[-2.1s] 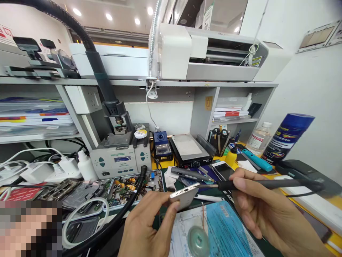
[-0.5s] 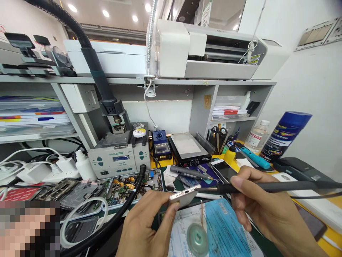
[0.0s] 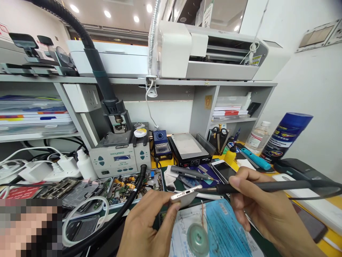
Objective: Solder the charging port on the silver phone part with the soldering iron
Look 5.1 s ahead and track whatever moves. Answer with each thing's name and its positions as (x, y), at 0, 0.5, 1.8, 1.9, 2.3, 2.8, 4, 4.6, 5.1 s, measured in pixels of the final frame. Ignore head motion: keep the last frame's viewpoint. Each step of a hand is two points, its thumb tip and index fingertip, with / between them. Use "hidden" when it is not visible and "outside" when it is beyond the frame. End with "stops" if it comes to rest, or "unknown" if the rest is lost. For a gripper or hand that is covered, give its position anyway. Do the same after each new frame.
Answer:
silver phone housing: (186, 197) (186, 197) (191, 210) (190, 210) (190, 212) (191, 211) stops
black soldering iron: (259, 187) (260, 186) (250, 203) (250, 204) (251, 207) (248, 203) (244, 199) (247, 202) (247, 202)
left hand: (175, 203)/(181, 201) (175, 203)/(180, 203) (171, 167)/(169, 161) (177, 168)/(176, 159) (171, 165)/(172, 158) (169, 167)/(170, 160) unknown
right hand: (228, 175)/(240, 192) (226, 174)/(240, 193) (209, 192)/(204, 180) (209, 195)/(203, 181) (209, 196)/(203, 181) (208, 197)/(203, 182) (207, 194)/(204, 179) stops

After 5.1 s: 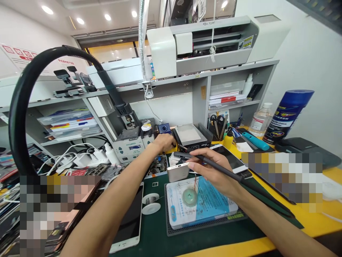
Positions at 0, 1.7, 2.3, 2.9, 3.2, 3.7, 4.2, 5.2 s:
black soldering iron: (216, 166) (216, 168) (218, 168) (230, 138) (221, 140) (216, 156) (215, 159) (211, 159)
right hand: (189, 163)/(189, 155) (188, 163)/(188, 156) (188, 163)/(188, 155) (214, 131)/(208, 131) (203, 141)/(203, 142) (200, 156)/(204, 159) (198, 159)/(203, 161) (197, 158)/(202, 161)

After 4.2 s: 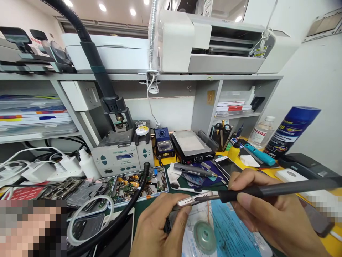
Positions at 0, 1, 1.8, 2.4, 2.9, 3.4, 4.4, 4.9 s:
silver phone housing: (195, 201) (195, 201) (186, 188) stops
black soldering iron: (262, 191) (260, 194) (254, 209) (249, 211) (250, 213) (248, 216) (251, 216) (252, 211)
left hand: (186, 206)/(193, 200) (185, 205)/(193, 201) (183, 199)/(185, 188) (182, 200)/(186, 189) (182, 199)/(185, 188) stops
right hand: (235, 190)/(233, 189) (238, 191)/(236, 191) (231, 198)/(232, 200) (226, 200)/(229, 203) (227, 198)/(226, 202) (222, 200)/(224, 206) (229, 199)/(231, 204) (228, 195)/(230, 200)

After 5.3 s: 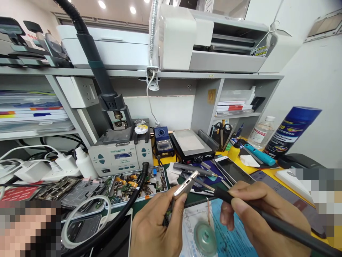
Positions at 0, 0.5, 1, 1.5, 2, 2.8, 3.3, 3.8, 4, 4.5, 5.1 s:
silver phone housing: (186, 188) (185, 187) (191, 191) (189, 197) (191, 205) (194, 200) (196, 205) (192, 199) stops
black soldering iron: (256, 212) (261, 217) (256, 187) (245, 189) (248, 193) (243, 189) (253, 195) (249, 197) (247, 198) stops
green desoldering wick spool: (204, 238) (204, 238) (204, 238) (204, 238) (204, 238) (201, 246) (138, 228) (145, 200) (145, 200) (151, 207) (151, 206)
left hand: (181, 199)/(184, 187) (181, 198)/(181, 189) (185, 198)/(193, 204) (154, 202)/(156, 183) (180, 214)/(174, 219) outside/(213, 246) (178, 213)/(162, 224) (180, 188)/(170, 199) (181, 187)/(171, 202) (187, 189)/(175, 208) (181, 188)/(167, 211)
right hand: (231, 196)/(233, 202) (232, 197)/(234, 201) (223, 168)/(211, 162) (205, 185)/(197, 172) (205, 182)/(198, 174) (206, 181)/(198, 173) (211, 189)/(201, 179) (208, 188)/(199, 178) (207, 189)/(200, 180) (207, 190)/(200, 183) (207, 191)/(199, 181)

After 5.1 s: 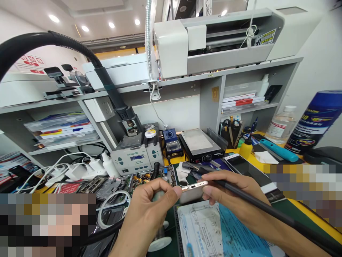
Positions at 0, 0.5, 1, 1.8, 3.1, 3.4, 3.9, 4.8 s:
black soldering iron: (242, 194) (243, 194) (243, 195) (244, 196) (249, 199) (249, 199) (258, 188) (258, 195)
green desoldering wick spool: (158, 198) (159, 206) (157, 203) hidden hidden (168, 210) stops
left hand: (181, 184)/(171, 202) (183, 190)/(181, 203) (178, 191)/(178, 200) (177, 203)/(185, 193) (180, 199)/(190, 189) (178, 195)/(189, 190) stops
right hand: (205, 187)/(200, 178) (206, 186)/(200, 178) (205, 187)/(200, 178) (205, 187)/(200, 179) (205, 186)/(200, 181) (205, 186)/(199, 181) (225, 171)/(214, 167) (226, 186)/(225, 187)

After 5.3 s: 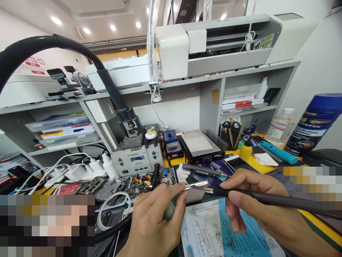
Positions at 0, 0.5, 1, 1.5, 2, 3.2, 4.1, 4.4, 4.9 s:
black soldering iron: (258, 196) (257, 199) (258, 202) (257, 204) (255, 204) (244, 201) stops
green desoldering wick spool: (169, 211) (172, 214) (171, 214) (170, 213) (169, 212) (157, 207) (162, 215) (162, 213) (161, 209)
left hand: (180, 194)/(186, 188) (179, 198)/(186, 190) (179, 196)/(186, 191) (179, 196)/(185, 190) (180, 196)/(184, 191) (179, 196)/(175, 201) (179, 197)/(183, 223) (173, 195)/(178, 220) (177, 194)/(173, 215)
right hand: (226, 189)/(224, 190) (225, 191)/(222, 192) (226, 193)/(224, 194) (225, 194)/(223, 197) (225, 194)/(224, 197) (208, 186)/(206, 176) stops

